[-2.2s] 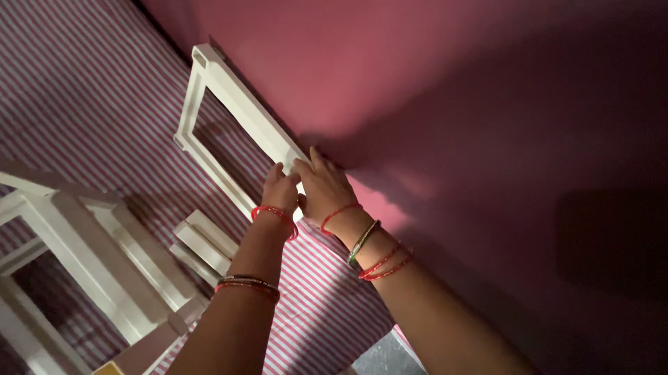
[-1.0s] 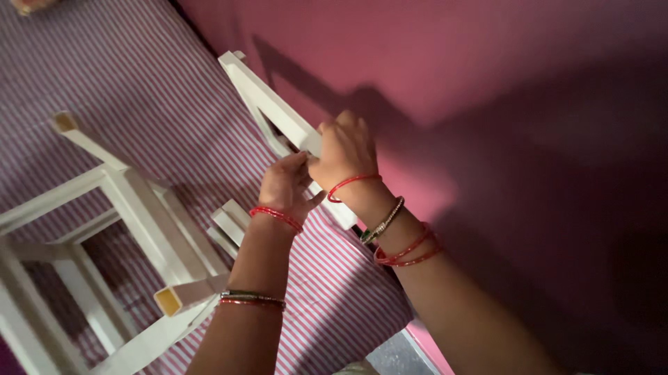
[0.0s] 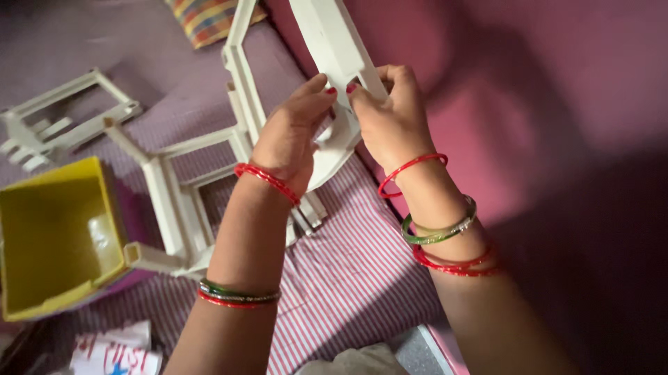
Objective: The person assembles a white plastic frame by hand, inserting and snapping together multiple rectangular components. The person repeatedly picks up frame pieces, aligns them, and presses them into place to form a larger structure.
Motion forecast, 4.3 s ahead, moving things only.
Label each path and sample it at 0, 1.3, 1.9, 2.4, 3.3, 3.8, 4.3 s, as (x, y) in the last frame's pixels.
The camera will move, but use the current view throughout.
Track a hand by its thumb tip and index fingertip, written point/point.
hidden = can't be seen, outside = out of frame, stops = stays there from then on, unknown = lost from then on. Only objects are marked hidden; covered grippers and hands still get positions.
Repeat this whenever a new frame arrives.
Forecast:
white rectangular plastic frame: (297, 65) (172, 159) (182, 159) (153, 154) (154, 163) (154, 171) (155, 174)
partly assembled white plastic rack: (209, 203) (216, 192) (229, 190) (222, 191) (220, 198) (220, 215) (220, 217)
left hand: (328, 91)/(330, 75) (135, 271)/(155, 274) (206, 260)/(232, 257) (211, 244)/(224, 251) (235, 260)/(237, 260) (238, 281)/(241, 281) (252, 287)/(252, 283)
right hand: (352, 87)/(368, 75) (255, 170)/(254, 163) (271, 157)/(271, 159) (264, 162)/(257, 161) (251, 175)/(247, 174) (251, 177)/(247, 176) (261, 185)/(256, 183)

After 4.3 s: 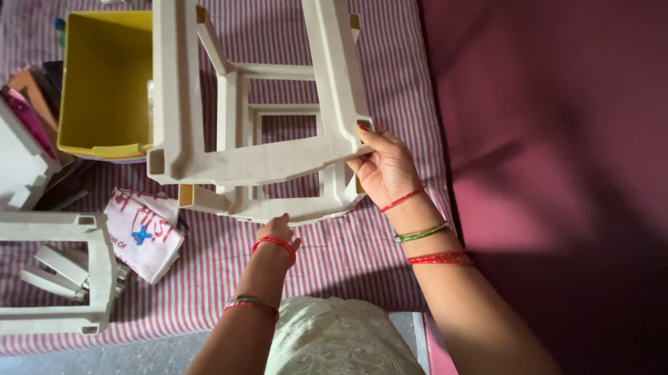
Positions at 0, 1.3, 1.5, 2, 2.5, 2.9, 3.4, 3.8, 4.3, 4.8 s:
white rectangular plastic frame: (259, 73) (267, 99) (268, 98) (276, 96) (273, 96) stops
left hand: (294, 225)/(294, 221) (329, 188)/(363, 140) (329, 192)/(364, 144) (326, 187)/(367, 143) (327, 192)/(366, 146) (337, 191)/(365, 150) (336, 183)/(362, 147) (340, 187)/(362, 146) (346, 196)/(363, 148) (341, 186)/(362, 146)
right hand: (365, 129)/(359, 125) (379, 164)/(362, 160) (371, 187)/(361, 161) (371, 179)/(363, 164) (362, 194)/(359, 166) (357, 196)/(363, 171) (353, 194)/(356, 168) (352, 194)/(358, 173) (349, 191)/(357, 146) (363, 171)/(358, 165)

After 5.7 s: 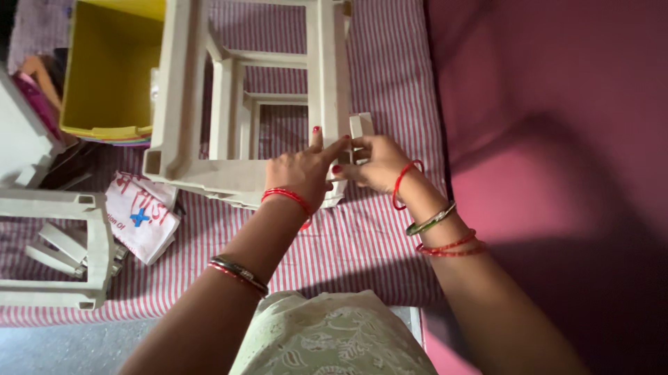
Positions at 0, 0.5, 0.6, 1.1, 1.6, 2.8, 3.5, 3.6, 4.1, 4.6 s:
white rectangular plastic frame: (256, 83) (245, 80) (240, 76) (241, 73) (238, 81) (253, 91) (247, 91) stops
left hand: (329, 180)/(348, 135) (298, 184)/(293, 139) (284, 192)/(276, 145) (238, 197)/(225, 149) (200, 185)/(169, 141) (216, 193)/(201, 166) (214, 193)/(203, 166) stops
right hand: (334, 171)/(343, 144) (319, 171)/(306, 148) (320, 172)/(304, 154) (272, 187)/(255, 158) (215, 188)/(190, 148) (189, 191)/(171, 157) (201, 193)/(175, 157) (202, 194)/(175, 158) (202, 199)/(175, 163) (185, 193)/(175, 156)

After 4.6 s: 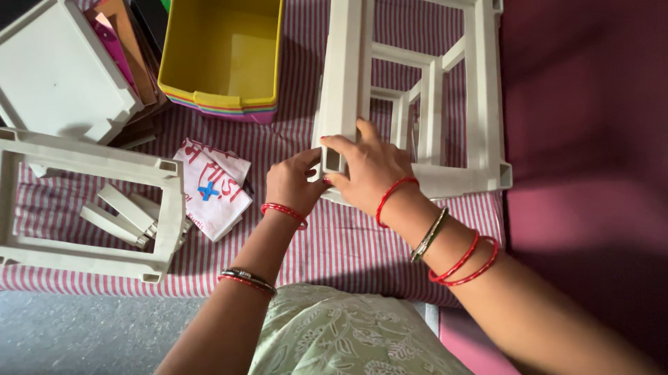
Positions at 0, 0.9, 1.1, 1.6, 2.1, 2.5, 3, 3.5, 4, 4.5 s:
white rectangular plastic frame: (413, 83) (413, 78) (414, 77) (419, 79) (423, 76) (423, 80) (428, 78) (425, 80) (423, 81) (416, 79)
left hand: (333, 179)/(323, 152) (334, 173)/(323, 151) (336, 177)/(324, 150) (338, 183)/(329, 151) (347, 183)/(332, 150) (340, 184)/(332, 150) (342, 184)/(335, 150) (338, 183)/(337, 150) (331, 173)/(335, 155) (335, 188)/(327, 155)
right hand: (328, 178)/(325, 138) (320, 154)/(335, 143) (321, 155)/(331, 145) (333, 158)/(339, 152) (334, 158)/(352, 136) (348, 160)/(347, 144) (353, 161)/(369, 149) (352, 160)/(355, 157) (347, 164)/(353, 160) (342, 162)/(351, 158)

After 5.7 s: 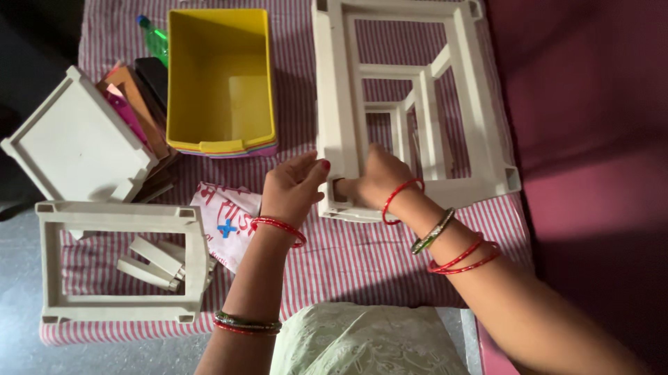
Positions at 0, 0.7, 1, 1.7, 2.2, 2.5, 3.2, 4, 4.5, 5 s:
white rectangular plastic frame: (409, 102) (412, 104) (413, 96) (400, 106) (388, 107) (387, 108) (384, 104) (385, 104) (388, 102) (398, 95)
left hand: (325, 166)/(317, 156) (322, 164)/(318, 146) (365, 139)/(362, 103) (448, 51)/(444, 11) (488, 26)/(450, 35) (489, 21)/(455, 36) (482, 16)/(453, 28) (484, 15)/(457, 26) (485, 10)/(460, 23) (483, 5)/(460, 23)
right hand: (336, 187)/(364, 164) (358, 172)/(384, 126) (395, 146)/(406, 114) (476, 54)/(483, 9) (463, 58)/(468, 25) (461, 60)/(460, 41) (451, 60)/(450, 44) (446, 63)/(448, 47) (452, 56)/(451, 43) (461, 50)/(458, 33)

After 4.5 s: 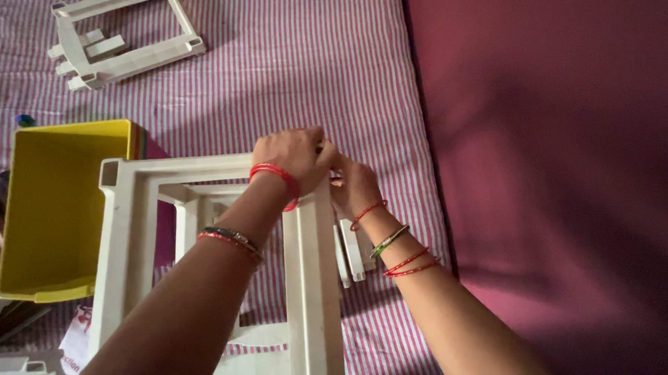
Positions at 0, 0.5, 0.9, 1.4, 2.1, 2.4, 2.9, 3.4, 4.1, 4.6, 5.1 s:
white rectangular plastic frame: (219, 267) (219, 268) (218, 269) (215, 276) (228, 281) (245, 281) (267, 283) (270, 282) (262, 282) (273, 286) (276, 286)
left hand: (329, 143)/(315, 149) (325, 139)/(314, 150) (326, 141)/(314, 151) (323, 142)/(313, 148) (244, 149)/(230, 124) (164, 164)/(151, 135) (171, 169)/(180, 180) (174, 166)/(178, 185) (186, 193)/(184, 158) (195, 191)/(195, 170) (192, 195)/(190, 168)
right hand: (321, 175)/(321, 159) (319, 179)/(318, 157) (324, 181)/(319, 159) (315, 179)/(315, 160) (274, 156)/(263, 127) (191, 194)/(183, 162) (161, 196)/(179, 176) (170, 195)/(193, 178) (153, 191)/(184, 169) (150, 197)/(177, 176) (158, 200)/(186, 181)

